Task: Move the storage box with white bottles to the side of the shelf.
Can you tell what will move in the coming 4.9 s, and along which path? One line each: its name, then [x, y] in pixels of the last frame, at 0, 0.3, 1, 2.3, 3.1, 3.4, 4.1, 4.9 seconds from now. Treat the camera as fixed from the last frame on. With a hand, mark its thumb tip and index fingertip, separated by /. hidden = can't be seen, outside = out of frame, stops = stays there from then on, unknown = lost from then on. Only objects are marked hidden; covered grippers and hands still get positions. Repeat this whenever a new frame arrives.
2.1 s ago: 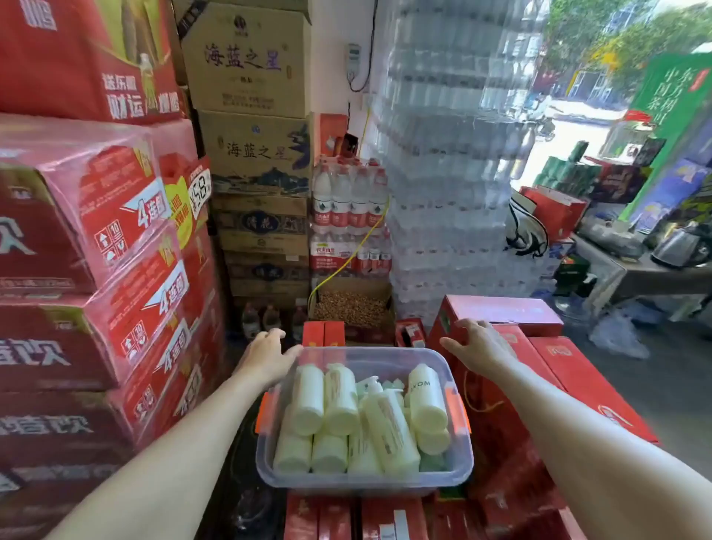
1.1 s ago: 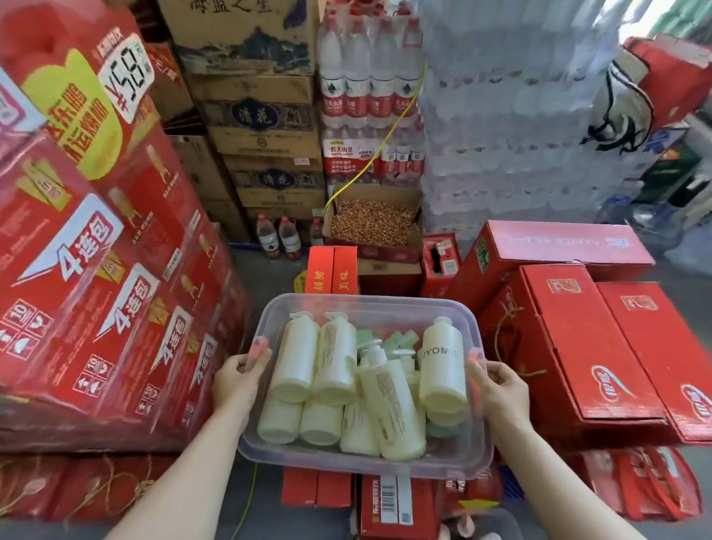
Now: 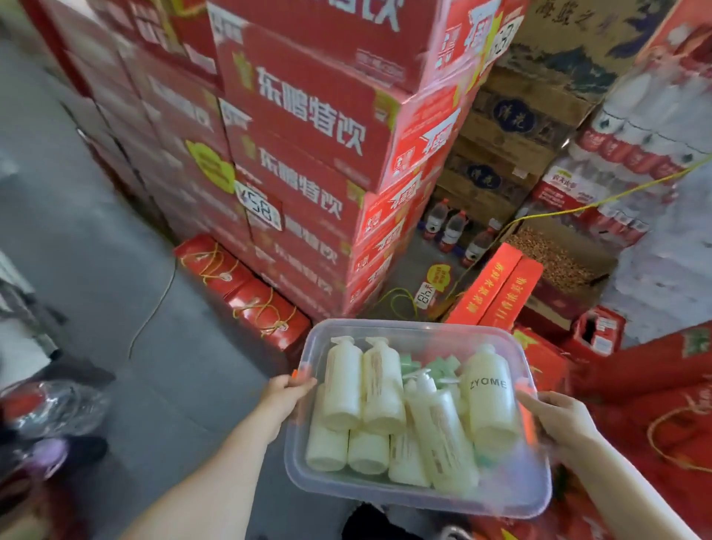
clear storage box with white bottles: [414, 414] [269, 458] [139, 352] outside outside outside outside outside
left hand: [317, 380]/[309, 391] [163, 444]/[157, 458] [31, 408]/[30, 421] outside outside outside outside outside
right hand: [516, 400]/[533, 421] [374, 411]/[387, 427] [212, 281]/[223, 290] [38, 98]/[58, 109] outside outside outside outside

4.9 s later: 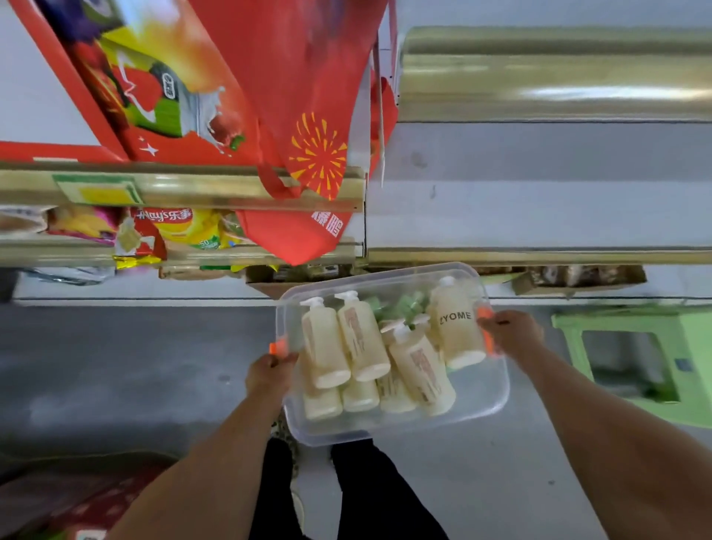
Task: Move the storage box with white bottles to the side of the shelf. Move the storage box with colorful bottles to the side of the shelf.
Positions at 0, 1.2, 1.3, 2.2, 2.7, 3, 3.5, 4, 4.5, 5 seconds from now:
left hand: [297, 353]/[290, 368] [279, 323]/[266, 320] [244, 319]/[228, 302] outside unknown
right hand: [479, 318]/[485, 337] [453, 298]/[466, 289] [402, 282]/[412, 269] outside outside outside unknown

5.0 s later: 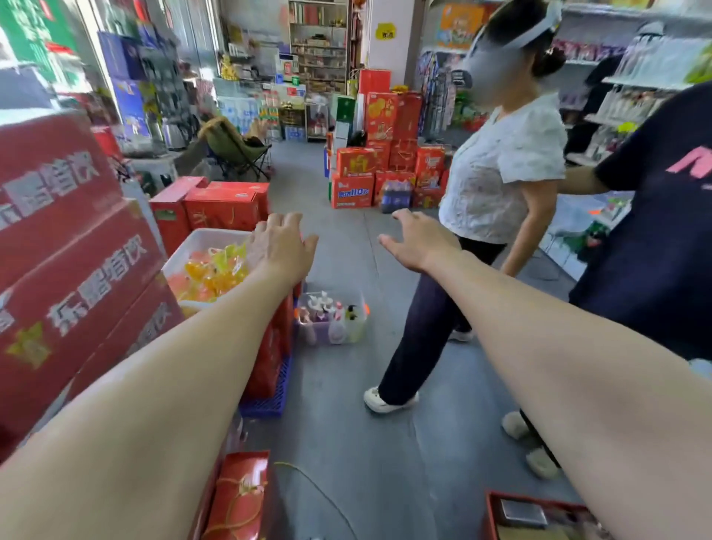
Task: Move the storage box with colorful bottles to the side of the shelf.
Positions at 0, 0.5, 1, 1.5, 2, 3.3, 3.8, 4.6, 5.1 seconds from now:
clear storage box with colorful bottles: [332, 318] [332, 318] [332, 318] [332, 318] [332, 318] [336, 315] [353, 286] [380, 268] [387, 313]
left hand: [311, 234]/[297, 219] [319, 178]/[309, 172] [325, 174]/[316, 174] [311, 204]/[302, 208] [306, 263]/[299, 268] [308, 299]/[302, 306] [329, 265]/[320, 267] [373, 234]/[365, 230] [403, 275]/[401, 270]
right hand: [382, 234]/[397, 213] [372, 175]/[385, 170] [372, 170]/[380, 166] [357, 198]/[364, 198] [356, 253]/[362, 258] [366, 299]/[368, 302] [388, 274]/[389, 277] [408, 276]/[399, 276] [390, 338]/[372, 329]

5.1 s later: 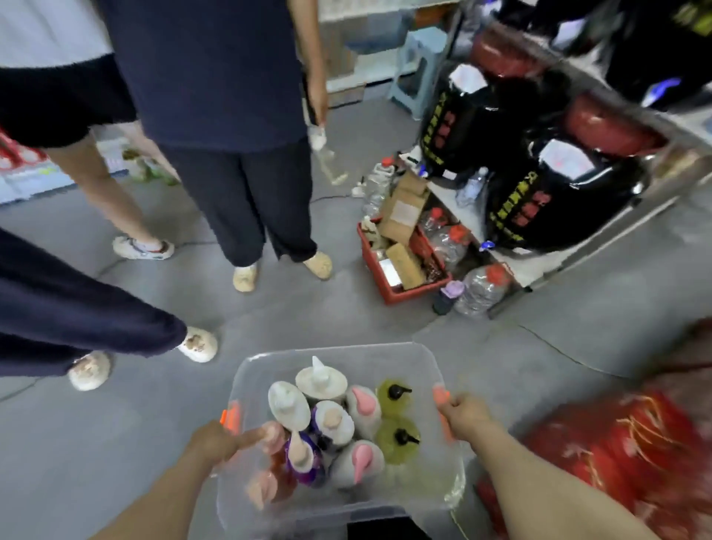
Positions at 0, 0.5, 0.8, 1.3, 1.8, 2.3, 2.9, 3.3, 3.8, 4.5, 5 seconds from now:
clear storage box with colorful bottles: [339, 436] [511, 354] [573, 323] [680, 301] outside outside outside outside outside outside outside
left hand: [271, 431]/[231, 451] [469, 307]/[427, 306] [554, 269]/[512, 259] [687, 245]/[644, 242] outside/[694, 213] outside outside outside outside outside outside
right hand: [439, 387]/[451, 421] [616, 377]/[613, 408] [662, 393]/[668, 406] outside outside outside outside outside outside outside outside

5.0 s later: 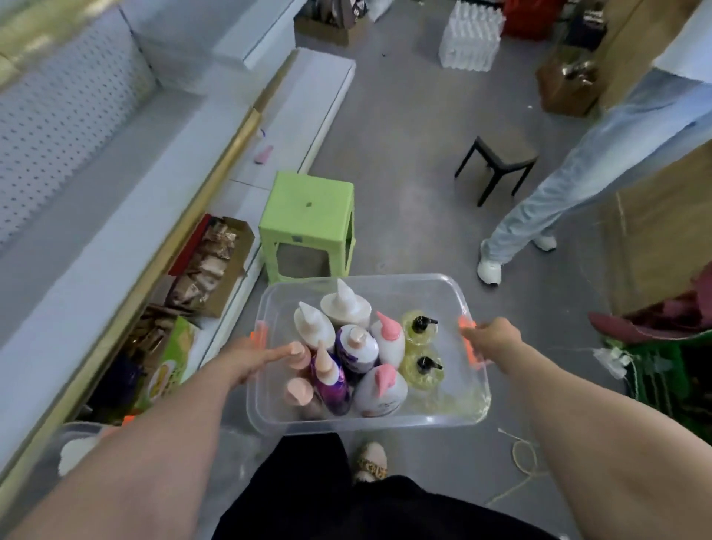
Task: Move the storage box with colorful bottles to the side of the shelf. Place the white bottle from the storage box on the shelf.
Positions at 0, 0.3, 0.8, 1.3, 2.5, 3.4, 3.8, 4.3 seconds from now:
clear storage box with colorful bottles: [367, 353] [339, 277] [308, 199] [304, 170] stops
left hand: [298, 345]/[264, 346] [278, 274]/[250, 291] [258, 194]/[239, 228] [269, 188]/[266, 210] [233, 142]/[188, 156] outside unknown
right hand: [460, 324]/[469, 351] [414, 236]/[424, 253] [363, 156]/[372, 161] [327, 119]/[340, 125] [262, 87]/[252, 81] outside outside outside

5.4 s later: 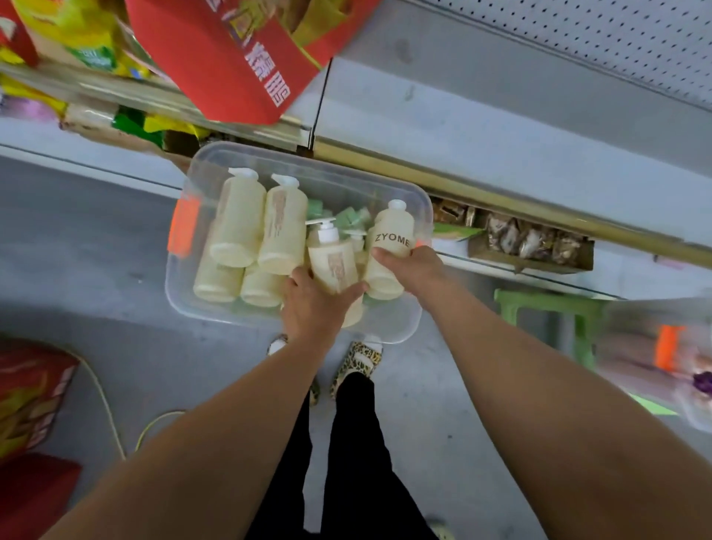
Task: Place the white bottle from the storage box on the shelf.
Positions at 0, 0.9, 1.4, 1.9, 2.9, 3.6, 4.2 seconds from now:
white ZYOME pump bottle: [389, 247] [447, 83] hidden hidden hidden hidden hidden
white ZYOME pump bottle: [335, 273] [308, 117] hidden hidden hidden hidden hidden
left hand: [366, 285]/[310, 276] [321, 124]/[310, 99] unknown
right hand: [369, 244]/[392, 255] [463, 92]/[422, 101] unknown

